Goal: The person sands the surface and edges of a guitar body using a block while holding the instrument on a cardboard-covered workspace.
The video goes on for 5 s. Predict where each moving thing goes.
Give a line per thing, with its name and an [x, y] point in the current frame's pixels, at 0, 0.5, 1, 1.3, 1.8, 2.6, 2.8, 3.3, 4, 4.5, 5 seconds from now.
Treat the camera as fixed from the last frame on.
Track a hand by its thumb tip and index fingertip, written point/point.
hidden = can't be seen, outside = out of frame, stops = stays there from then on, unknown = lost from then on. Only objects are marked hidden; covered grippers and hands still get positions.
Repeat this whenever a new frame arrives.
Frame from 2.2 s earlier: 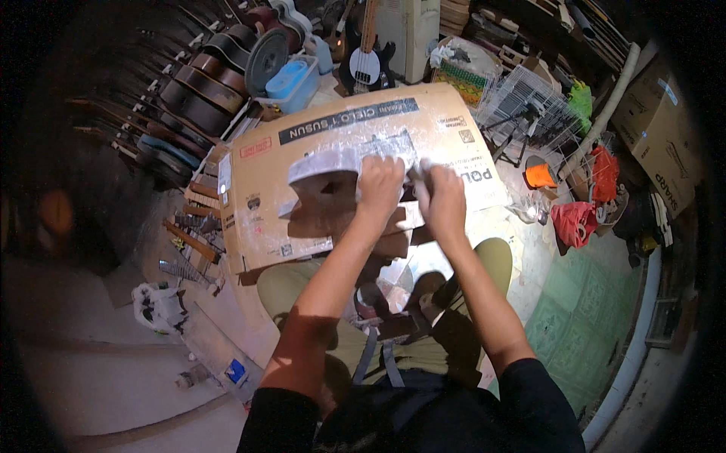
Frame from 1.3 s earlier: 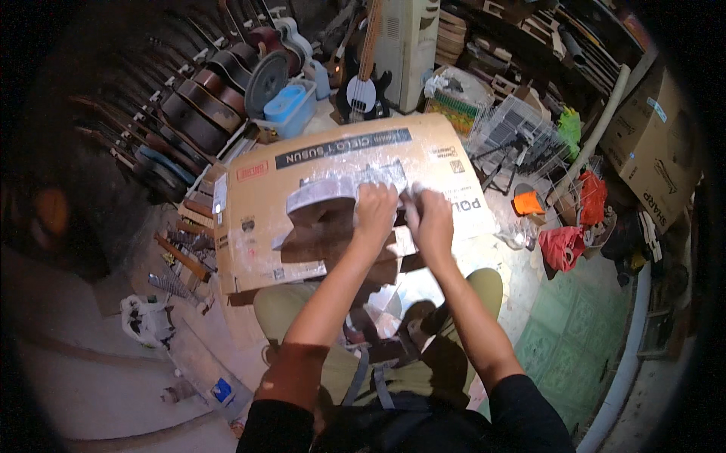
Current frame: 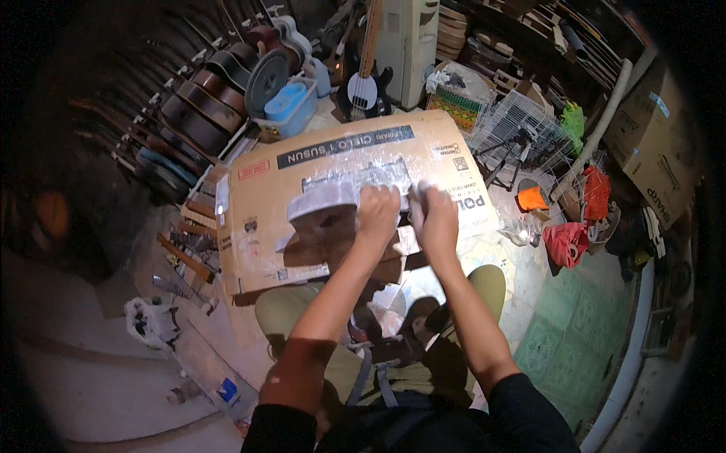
sanding block: [415, 195] [415, 203] [448, 182] [416, 211] [417, 202] [423, 196] [424, 195] [425, 188] [431, 186] [421, 192] [417, 189]
right hand: [418, 209]/[425, 192] [420, 211]/[425, 197] [441, 185]/[450, 178] [418, 215]/[426, 199] [415, 213]/[420, 196] [423, 210]/[430, 195] [419, 211]/[425, 196] [421, 205]/[425, 191] [426, 193]/[435, 182] [419, 208]/[425, 192] [416, 204]/[422, 192]

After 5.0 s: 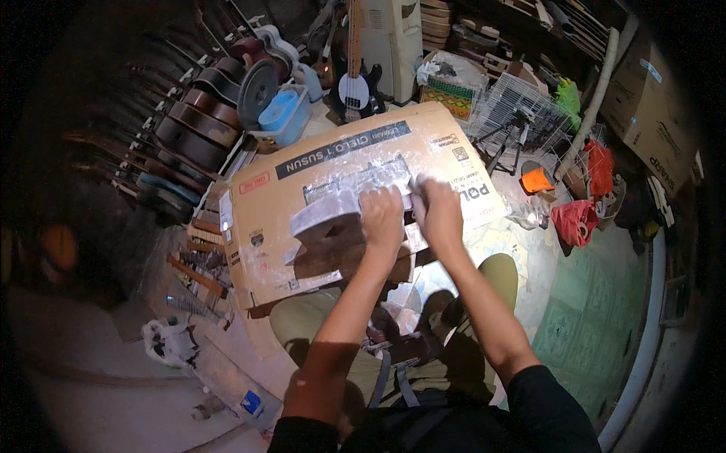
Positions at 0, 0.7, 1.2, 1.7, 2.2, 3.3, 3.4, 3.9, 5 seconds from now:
unfinished guitar body: [347, 221] [345, 221] [341, 228] [344, 224] [351, 222] [357, 235] [358, 233] [358, 240] [345, 237]
sanding block: [417, 187] [417, 192] [411, 207] [460, 227] [455, 252] [449, 185] [456, 182] [428, 184] [422, 216]
left hand: [393, 206]/[392, 202] [393, 211]/[394, 207] [387, 206]/[389, 203] [390, 210]/[394, 191] [391, 211]/[398, 197] [368, 229]/[344, 207] [371, 226]/[349, 201] [365, 228]/[356, 204] [371, 246]/[370, 222]
right hand: [419, 202]/[423, 189] [419, 202]/[423, 188] [416, 207]/[418, 197] [455, 228]/[463, 222] [451, 252]/[458, 245] [440, 190]/[450, 173] [447, 185]/[456, 168] [426, 196]/[432, 178] [431, 211]/[434, 194]

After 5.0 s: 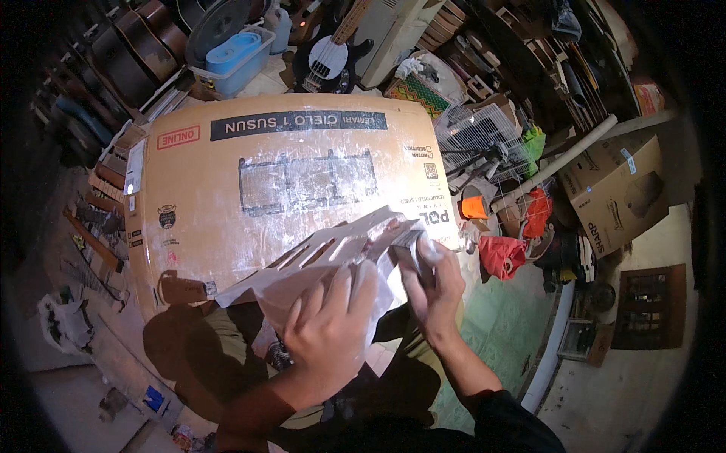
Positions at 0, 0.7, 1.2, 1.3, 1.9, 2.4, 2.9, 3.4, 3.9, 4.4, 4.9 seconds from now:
unfinished guitar body: [323, 272] [336, 256] [335, 260] [342, 258] [341, 262] [330, 264] [345, 258] [346, 258] [349, 258] [348, 257] [343, 260]
sanding block: [411, 249] [434, 216] [433, 224] [469, 206] [433, 218] [408, 230] [454, 201] [451, 208] [414, 233] [435, 214] [411, 229]
left hand: [362, 293]/[367, 261] [359, 295]/[362, 262] [362, 289]/[364, 255] [364, 293]/[370, 260] [360, 286]/[361, 253] [357, 285]/[361, 252] [363, 285]/[361, 255] [361, 288]/[359, 259] [361, 282]/[350, 251] [340, 291]/[332, 267] [348, 286]/[330, 252]
right hand: [423, 246]/[434, 229] [421, 240]/[435, 222] [425, 233]/[436, 219] [454, 213]/[462, 204] [413, 247]/[427, 230] [418, 225]/[430, 213] [438, 214]/[452, 200] [434, 220]/[451, 202] [418, 238]/[432, 222] [419, 231]/[433, 211] [409, 243]/[424, 224]

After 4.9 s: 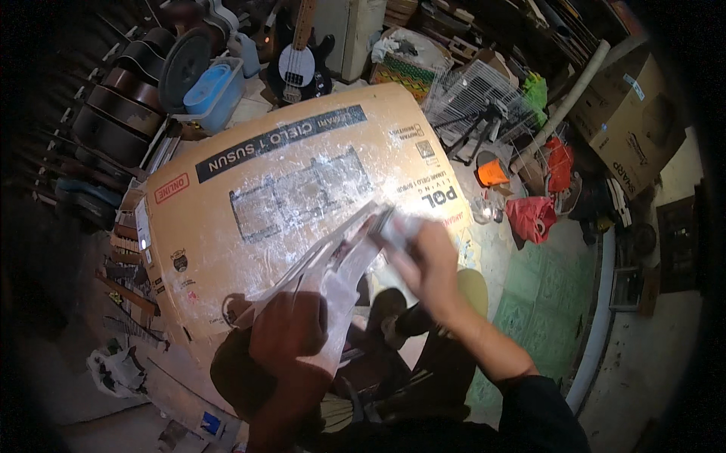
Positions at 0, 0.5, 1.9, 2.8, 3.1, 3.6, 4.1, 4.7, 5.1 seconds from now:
unfinished guitar body: [321, 277] [332, 285] [312, 266] [275, 235] [286, 243] [302, 253] [306, 271] [305, 261] [307, 259]
sanding block: [389, 229] [428, 239] [391, 285] [373, 292] [373, 295] [384, 295] [382, 302] [401, 306] [387, 323]
left hand: [331, 303]/[307, 273] [338, 299]/[307, 276] [315, 281]/[277, 253] [265, 243]/[229, 205] [286, 259]/[250, 220] [291, 315]/[296, 299] [322, 341]/[341, 323] [346, 323]/[349, 294] [374, 326]/[366, 315]
right hand: [392, 244]/[401, 220] [416, 254]/[422, 206] [380, 289]/[379, 261] [363, 296]/[369, 283] [365, 298]/[368, 283] [374, 299]/[379, 284] [374, 306]/[381, 295] [388, 310]/[390, 296] [383, 317]/[377, 315]

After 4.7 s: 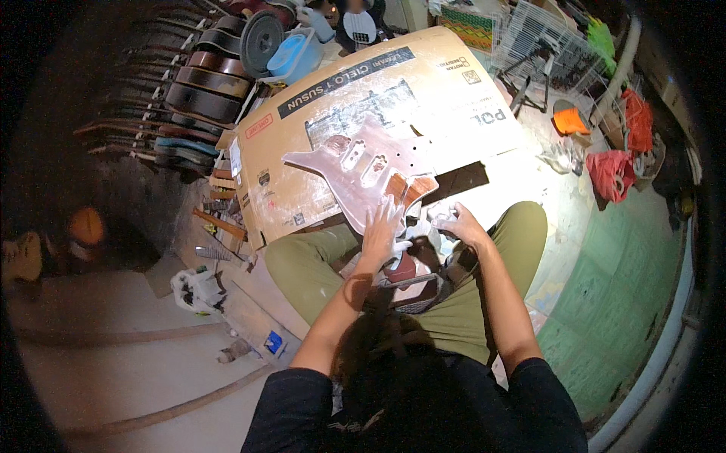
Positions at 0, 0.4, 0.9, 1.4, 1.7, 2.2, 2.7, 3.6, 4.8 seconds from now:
sanding block: [445, 216] [429, 230] [463, 142] [454, 144] stops
piece of sandpaper: hidden [419, 232] [393, 211] [417, 214] [434, 224] [451, 213] [428, 193] [423, 206] [446, 187]
left hand: [398, 234]/[401, 204] [420, 236]/[416, 226] [389, 213]/[383, 206] [414, 219]/[413, 211] [427, 229]/[429, 221] [441, 237]/[436, 238] [382, 172]/[355, 156] [379, 175]/[352, 159] [376, 171]/[354, 154]
right hand: [435, 221]/[441, 212] [429, 228]/[427, 228] [461, 145]/[475, 138] [431, 209]/[437, 194] [445, 226]/[442, 220] [451, 216]/[450, 214] [431, 205]/[427, 189] [423, 218]/[416, 208] [448, 198]/[445, 181]

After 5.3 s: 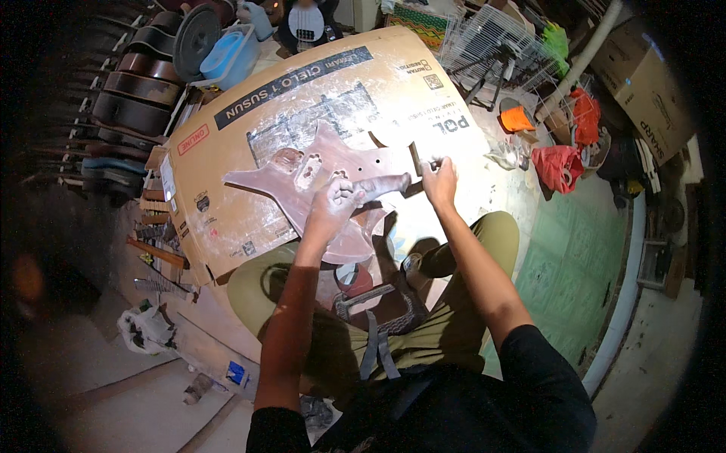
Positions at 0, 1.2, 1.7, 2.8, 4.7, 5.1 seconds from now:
sanding block: [423, 159] [410, 220] [410, 224] [380, 231] [393, 216] [383, 223]
piece of sandpaper: [382, 185] [405, 198] [403, 200] [380, 233] [391, 218] [380, 227]
left hand: [361, 196]/[357, 194] [385, 205]/[387, 191] [388, 202]/[387, 189] [353, 193]/[323, 164] [334, 197]/[313, 171] [330, 196]/[313, 171]
right hand: [417, 162]/[424, 163] [420, 194]/[400, 198] [424, 199]/[409, 194] [387, 237]/[380, 226] [387, 229]/[390, 220] [379, 239]/[381, 233]

